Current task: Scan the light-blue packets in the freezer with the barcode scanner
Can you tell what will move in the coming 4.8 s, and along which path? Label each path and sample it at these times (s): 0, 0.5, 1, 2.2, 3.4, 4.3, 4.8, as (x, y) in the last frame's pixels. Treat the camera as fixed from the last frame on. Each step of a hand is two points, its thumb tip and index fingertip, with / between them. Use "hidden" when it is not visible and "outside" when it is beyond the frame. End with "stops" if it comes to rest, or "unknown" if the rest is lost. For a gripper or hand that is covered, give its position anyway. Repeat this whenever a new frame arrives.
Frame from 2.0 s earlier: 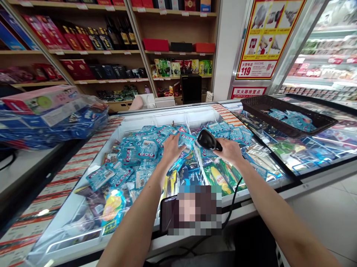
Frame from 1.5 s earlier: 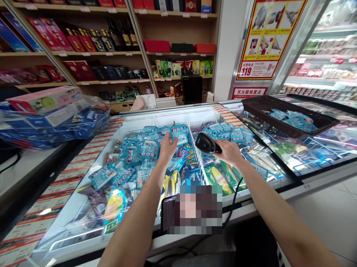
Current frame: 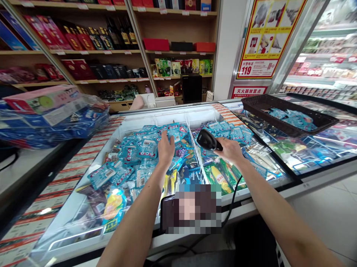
light-blue packet: hidden hidden hidden (194, 144) (185, 132) stops
left hand: (174, 137)/(170, 132) (177, 142)/(180, 137) (190, 146)/(193, 138) (194, 148)/(189, 142) (183, 139)/(180, 136) stops

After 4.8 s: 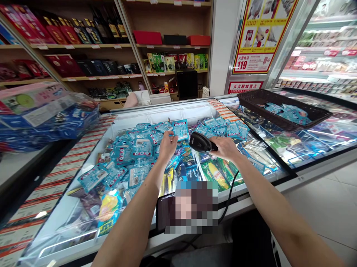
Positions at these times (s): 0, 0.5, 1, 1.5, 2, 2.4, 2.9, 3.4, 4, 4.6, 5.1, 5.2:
black barcode scanner: (201, 142) (210, 131) (210, 132) (209, 132) (210, 130) (210, 131) (204, 138) (203, 139) (202, 140) (205, 136) (207, 134) (207, 133)
light-blue packet: (180, 130) (172, 128) hidden hidden hidden hidden hidden hidden hidden hidden hidden hidden
light-blue packet: hidden (207, 147) (207, 147) (202, 150) (198, 152) (189, 137) (184, 135) (184, 136) (184, 136) (177, 132) (172, 134) hidden
left hand: (178, 137)/(175, 134) (169, 135)/(165, 128) (188, 144)/(197, 138) (195, 150)/(196, 147) (198, 159)/(196, 145) (184, 139)/(182, 134) (181, 138)/(177, 133) (182, 139)/(178, 133) (182, 138)/(178, 134) (175, 135)/(172, 129) (184, 143)/(187, 136) (182, 142)/(184, 136)
right hand: (211, 150)/(208, 142) (217, 141)/(217, 134) (216, 141)/(218, 135) (215, 141)/(217, 135) (216, 140)/(218, 133) (216, 141)/(217, 134) (212, 146)/(211, 138) (211, 148)/(210, 139) (210, 148)/(209, 140) (212, 144)/(212, 136) (214, 142)/(214, 135) (214, 141)/(214, 134)

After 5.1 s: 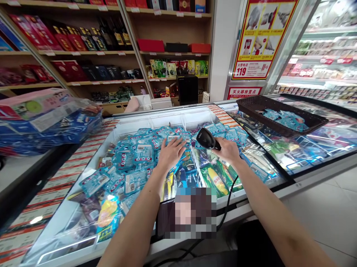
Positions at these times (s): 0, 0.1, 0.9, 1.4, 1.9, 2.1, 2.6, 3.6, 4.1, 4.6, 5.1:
black barcode scanner: (207, 139) (207, 139) (211, 135) (210, 137) (210, 139) (210, 141) (211, 140) (209, 145) (206, 147) (205, 147) (212, 138)
light-blue packet: hidden hidden hidden (199, 141) (196, 137) (193, 139) (190, 142) (185, 144) (182, 139) (182, 139) (175, 140)
left hand: (184, 148)/(188, 142) (183, 147)/(185, 141) (194, 151)/(197, 140) (194, 150)/(197, 140) (194, 146)/(194, 144) (191, 144)/(189, 143) (191, 147)/(185, 135) (186, 143)/(180, 134) (181, 139)/(175, 133) (182, 140)/(175, 133) (176, 139)/(170, 131)
right hand: (214, 148)/(214, 141) (214, 147)/(214, 140) (217, 144)/(218, 137) (216, 146)/(218, 139) (217, 147)/(216, 140) (218, 148)/(217, 141) (218, 148)/(218, 141) (216, 152)/(215, 144) (214, 154)/(212, 147) (213, 155)/(212, 147) (218, 147)/(219, 140)

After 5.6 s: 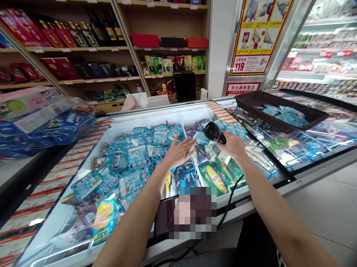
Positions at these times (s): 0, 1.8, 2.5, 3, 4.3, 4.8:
black barcode scanner: (214, 133) (209, 153) (205, 153) (206, 148) (256, 122) (254, 121)
light-blue packet: (201, 139) (184, 136) (181, 138) hidden hidden hidden
left hand: (195, 152)/(199, 142) (183, 138)/(177, 133) (181, 139)/(173, 134) unknown
right hand: (219, 141)/(222, 136) (220, 163)/(218, 151) (217, 163)/(215, 152) (217, 159)/(217, 149) (257, 130)/(255, 133) (254, 128)/(250, 132)

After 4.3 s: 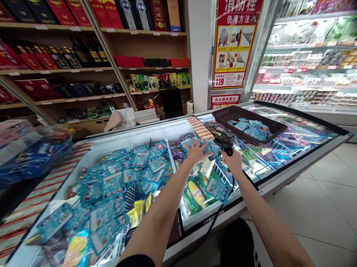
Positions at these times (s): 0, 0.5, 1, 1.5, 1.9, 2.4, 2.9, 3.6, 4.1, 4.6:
black barcode scanner: (223, 143) (221, 142) (210, 144) (204, 143) (203, 143) (199, 145) (195, 149) (190, 155) (182, 161) (172, 172)
bunch of light-blue packets: (202, 146) (200, 148) (184, 167) (175, 177) (173, 174) (167, 179) (161, 185) stops
light-blue packet: hidden hidden hidden hidden hidden hidden (173, 156) (171, 155) (162, 155) (156, 163)
left hand: (212, 154)/(209, 142) (214, 155)/(211, 144) (199, 175)/(200, 159) (197, 189)/(196, 165) (196, 182)/(196, 162) (191, 175)/(190, 160) (172, 165)/(168, 159) (174, 156)/(166, 157) (157, 159)/(155, 152) (149, 166)/(149, 161)
right hand: (223, 151)/(223, 153) (221, 149)/(220, 152) (209, 151)/(208, 152) (202, 151)/(203, 152) (200, 152)/(202, 151) (196, 154)/(198, 154) unknown

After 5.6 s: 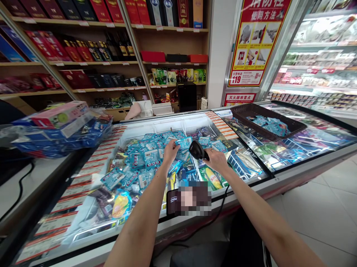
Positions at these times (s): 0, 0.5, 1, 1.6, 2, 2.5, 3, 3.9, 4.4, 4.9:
black barcode scanner: (198, 151) (198, 151) (203, 146) (207, 144) (208, 143) (209, 143) (205, 147) (199, 148) stops
light-blue packet: hidden hidden hidden (196, 148) (196, 148) (194, 145) (188, 143) stops
left hand: (180, 145)/(179, 141) (179, 145)/(178, 140) (187, 150)/(188, 143) (180, 150)/(185, 146) (197, 148)/(193, 144) (194, 150)/(188, 142) (185, 145)/(183, 141) stops
right hand: (204, 159)/(205, 152) (204, 159)/(204, 152) (208, 155)/(209, 148) (212, 153)/(213, 147) (213, 152)/(214, 146) (214, 151)/(215, 146) (210, 156)/(211, 149) (205, 156)/(206, 150) stops

